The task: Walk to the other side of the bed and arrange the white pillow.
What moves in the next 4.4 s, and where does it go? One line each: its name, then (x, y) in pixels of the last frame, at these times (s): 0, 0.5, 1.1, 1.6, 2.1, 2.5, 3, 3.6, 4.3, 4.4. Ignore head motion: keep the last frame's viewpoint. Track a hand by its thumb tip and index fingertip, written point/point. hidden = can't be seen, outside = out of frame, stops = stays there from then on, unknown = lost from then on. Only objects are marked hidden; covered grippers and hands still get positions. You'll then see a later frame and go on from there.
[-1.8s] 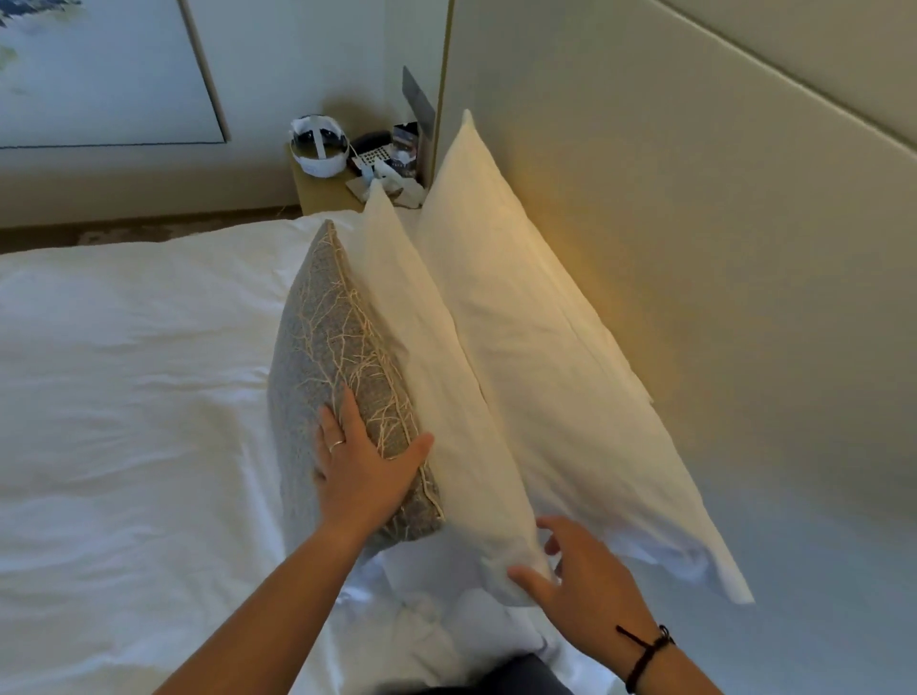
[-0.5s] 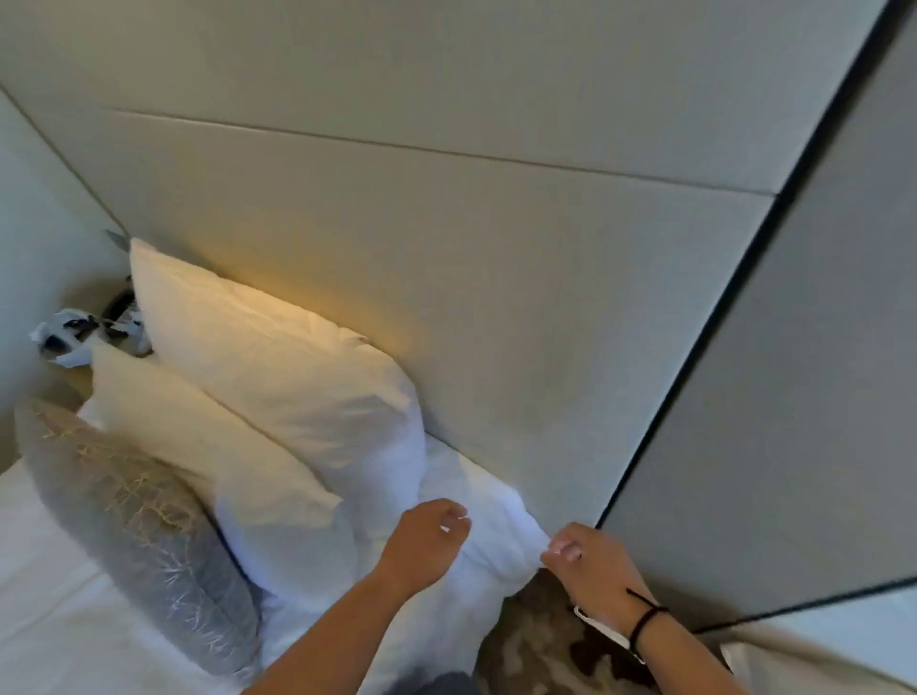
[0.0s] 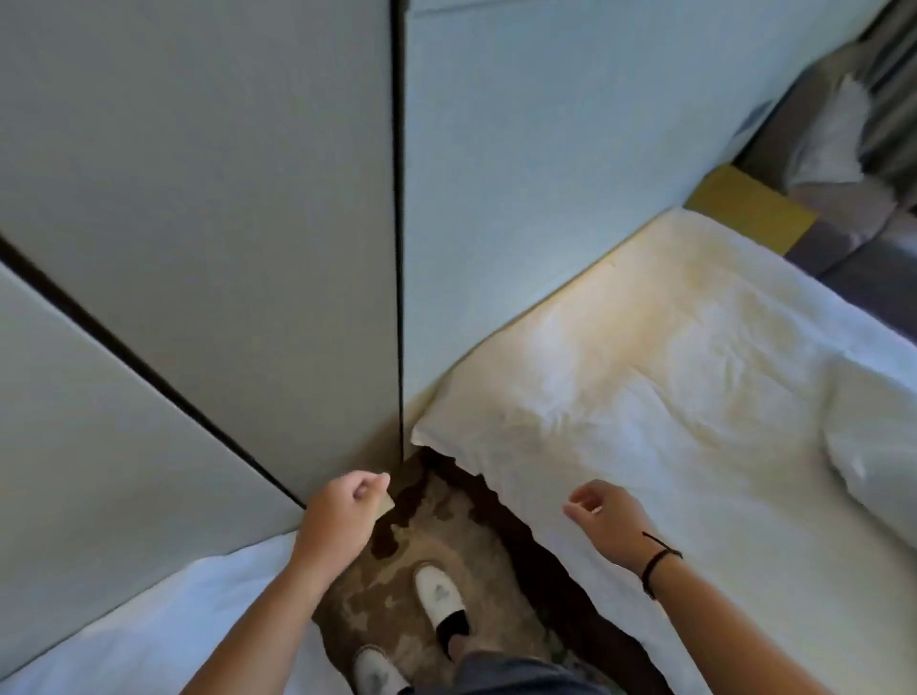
left hand: (383, 476)/(390, 493) (629, 544)/(620, 566) outside outside outside outside outside outside outside outside
right hand: (562, 504)/(569, 506) (735, 634)/(744, 640) outside outside outside outside outside outside outside outside

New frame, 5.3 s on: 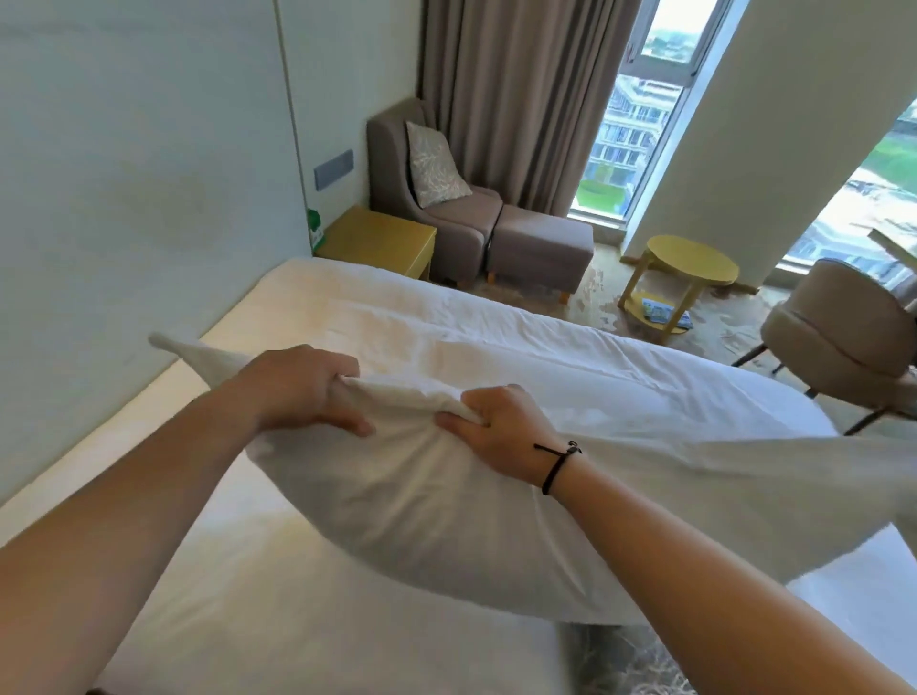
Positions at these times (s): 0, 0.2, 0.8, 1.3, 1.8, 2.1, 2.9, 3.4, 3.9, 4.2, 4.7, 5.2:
large white pillow: (516, 494) (460, 502) (458, 510) (445, 520) (411, 471) (318, 382) (224, 372) (209, 371) (185, 355) stops
small white pillow: (537, 387) (537, 387) (537, 387) (537, 387) (537, 387) (537, 387) (537, 387) (537, 387) (537, 387) (537, 387) (569, 420) (564, 412)
left hand: (375, 428)/(342, 394) (271, 468)/(281, 408) (296, 448)/(300, 416) (278, 402)/(274, 413) (220, 339)/(209, 349) (60, 266)/(44, 280) outside (43, 312)/(30, 275) (309, 419)/(316, 410) (378, 423)/(383, 412) (394, 435)/(399, 418) (417, 433)/(421, 407)
right hand: (441, 410)/(492, 427) (332, 438)/(380, 447) (430, 485)/(453, 450) (424, 464)/(452, 454) (392, 337)/(398, 347) (242, 199)/(257, 209) (79, 346)/(118, 318) (162, 389)/(199, 371) (380, 473)/(410, 460) (464, 474)/(487, 451) (497, 441)/(499, 411) (510, 431)/(503, 430)

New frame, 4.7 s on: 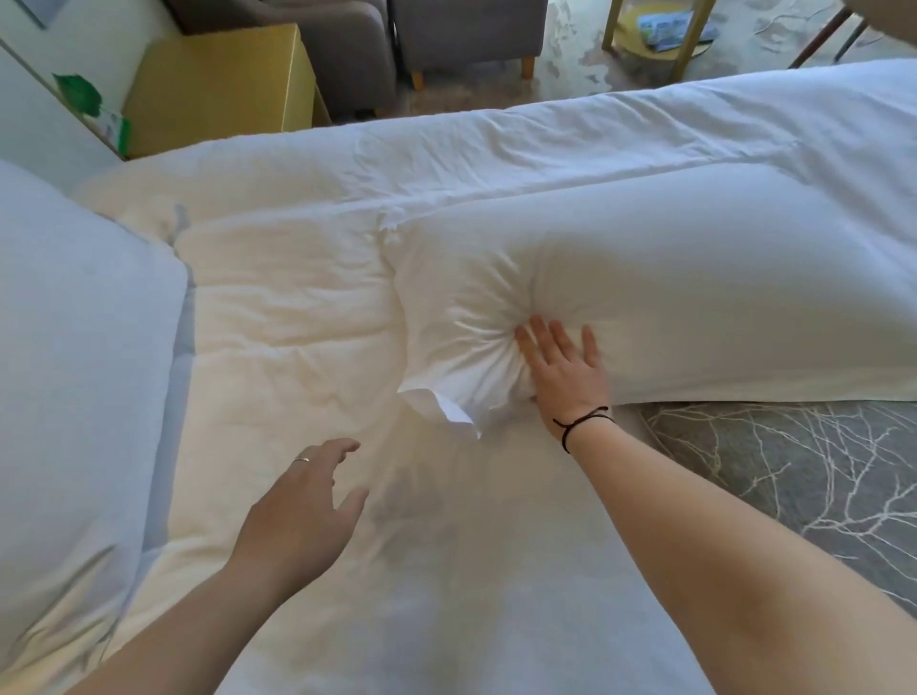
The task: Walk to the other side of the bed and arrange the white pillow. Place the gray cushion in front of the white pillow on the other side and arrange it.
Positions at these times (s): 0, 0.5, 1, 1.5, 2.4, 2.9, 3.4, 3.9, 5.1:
small white pillow: (659, 294) (662, 295) (492, 473) (471, 492) (181, 385) (158, 395) (187, 394) (172, 397) (172, 397)
gray cushion with branch pattern: (802, 480) (802, 480) (802, 480) (802, 480) (802, 480) (802, 480) (802, 480) (802, 480) outside
left hand: (362, 485)/(358, 444) (399, 494)/(384, 432) (255, 608)/(239, 529) (135, 633)/(174, 619) outside outside outside outside outside
right hand: (542, 375)/(527, 325) (568, 369)/(553, 370) (282, 569)/(272, 585) (436, 630)/(438, 572) outside outside outside outside/(415, 608) outside/(893, 667)

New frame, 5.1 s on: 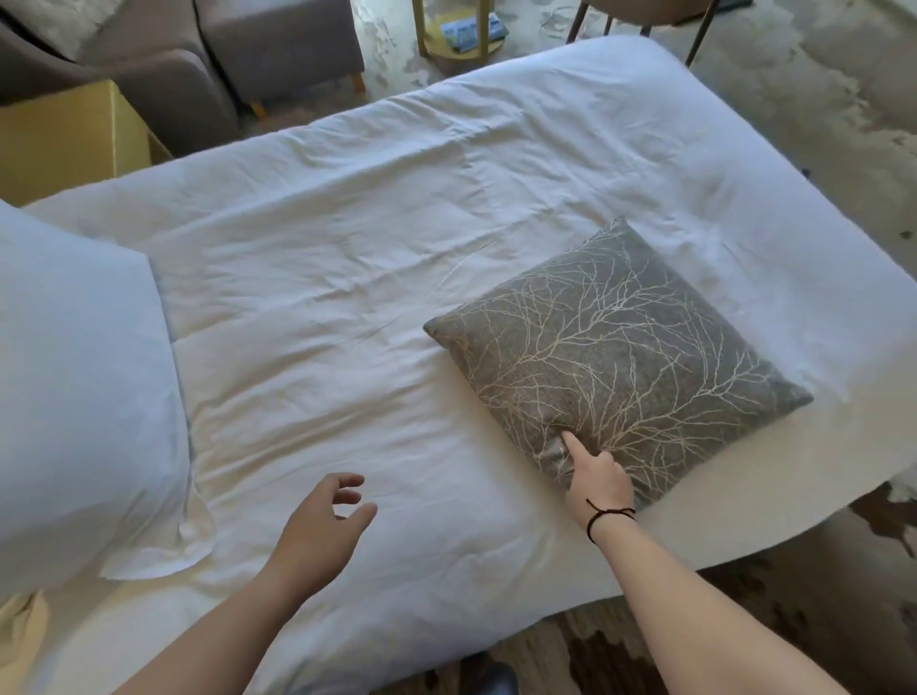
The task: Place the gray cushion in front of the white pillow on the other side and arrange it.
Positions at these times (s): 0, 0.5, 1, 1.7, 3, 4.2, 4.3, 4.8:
small white pillow: (79, 408) (79, 408) (79, 408) (79, 408) outside outside stops
gray cushion with branch pattern: (616, 365) (360, 414) (232, 481) (92, 392) outside (17, 285) stops
left hand: (369, 502)/(365, 482) (240, 370)/(260, 370) (100, 548)/(95, 495) outside outside outside outside outside
right hand: (589, 476)/(568, 427) (242, 411)/(264, 343) (195, 456)/(141, 349) outside outside outside outside outside

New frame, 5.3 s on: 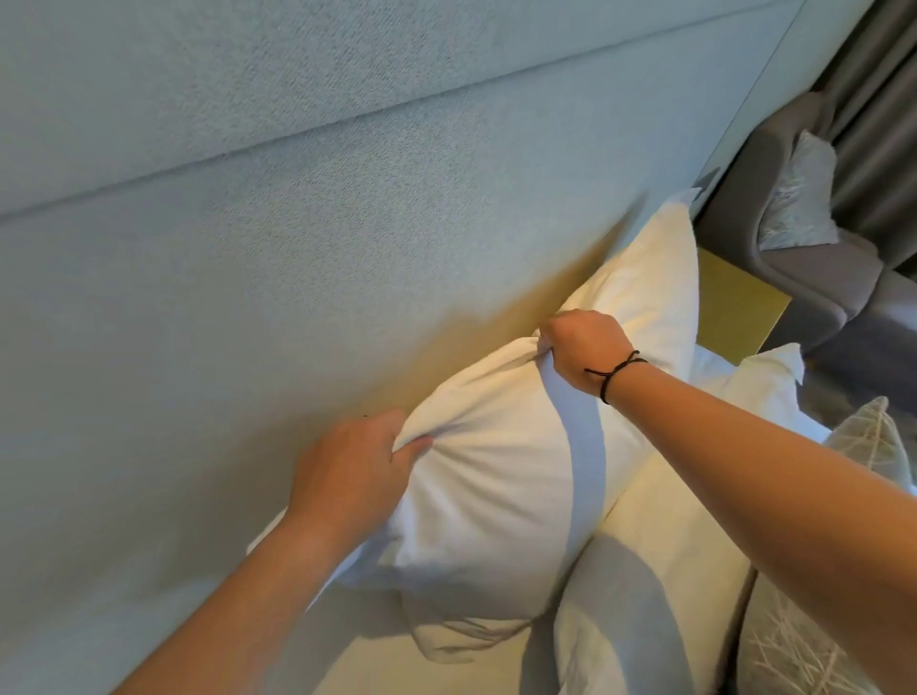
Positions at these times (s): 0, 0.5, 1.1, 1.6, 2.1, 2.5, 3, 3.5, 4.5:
large white pillow: (509, 451) (502, 459) (527, 428) (552, 401) (566, 381) (575, 369) (587, 361) (549, 395) (501, 468)
left hand: (428, 434)/(388, 454) (404, 429)/(393, 473) (557, 332)/(538, 313) (598, 272)/(577, 282) (634, 264)/(629, 248) (687, 241)/(683, 220) (686, 222)/(672, 177) (593, 363)/(566, 312) (518, 594)/(511, 538)
right hand: (563, 340)/(544, 343) (518, 407)/(556, 352) (613, 399)/(657, 388) (626, 374)/(668, 369) (621, 364)/(663, 356) (630, 375)/(668, 361) (619, 399)/(663, 379) (594, 407)/(638, 397) (581, 608)/(611, 556)

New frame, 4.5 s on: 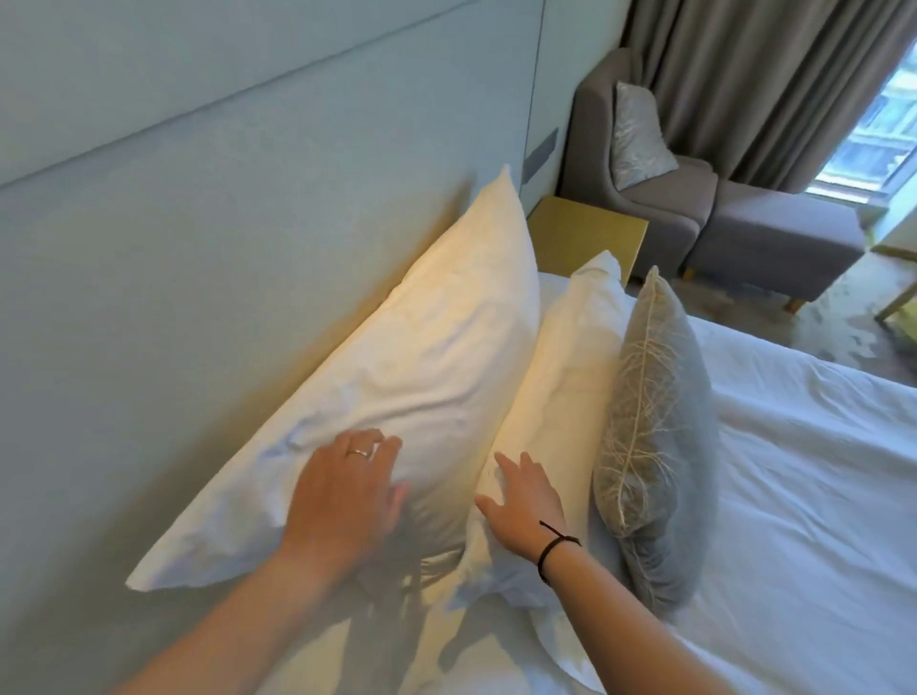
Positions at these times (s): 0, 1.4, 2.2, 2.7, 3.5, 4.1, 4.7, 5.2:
small white pillow: (552, 430) (571, 447) (535, 469) (550, 469) (542, 408) (539, 382) (545, 363) (604, 330)
gray cushion with branch pattern: (659, 437) (659, 437) (659, 437) (657, 438) (641, 448) (635, 436) (636, 431) (623, 448)
left hand: (404, 484)/(392, 447) (532, 509)/(519, 514) (440, 533)/(423, 561) (510, 481)/(493, 483) (570, 310)/(571, 295) (609, 278)/(636, 269) (592, 238)/(587, 247) (660, 346)/(619, 368)
right hand: (479, 492)/(499, 449) (574, 386)/(580, 383) (514, 480)/(526, 441) (614, 425)/(636, 377) (674, 388)/(701, 384) (654, 399)/(690, 395) (642, 400)/(689, 396) (642, 400)/(679, 396)

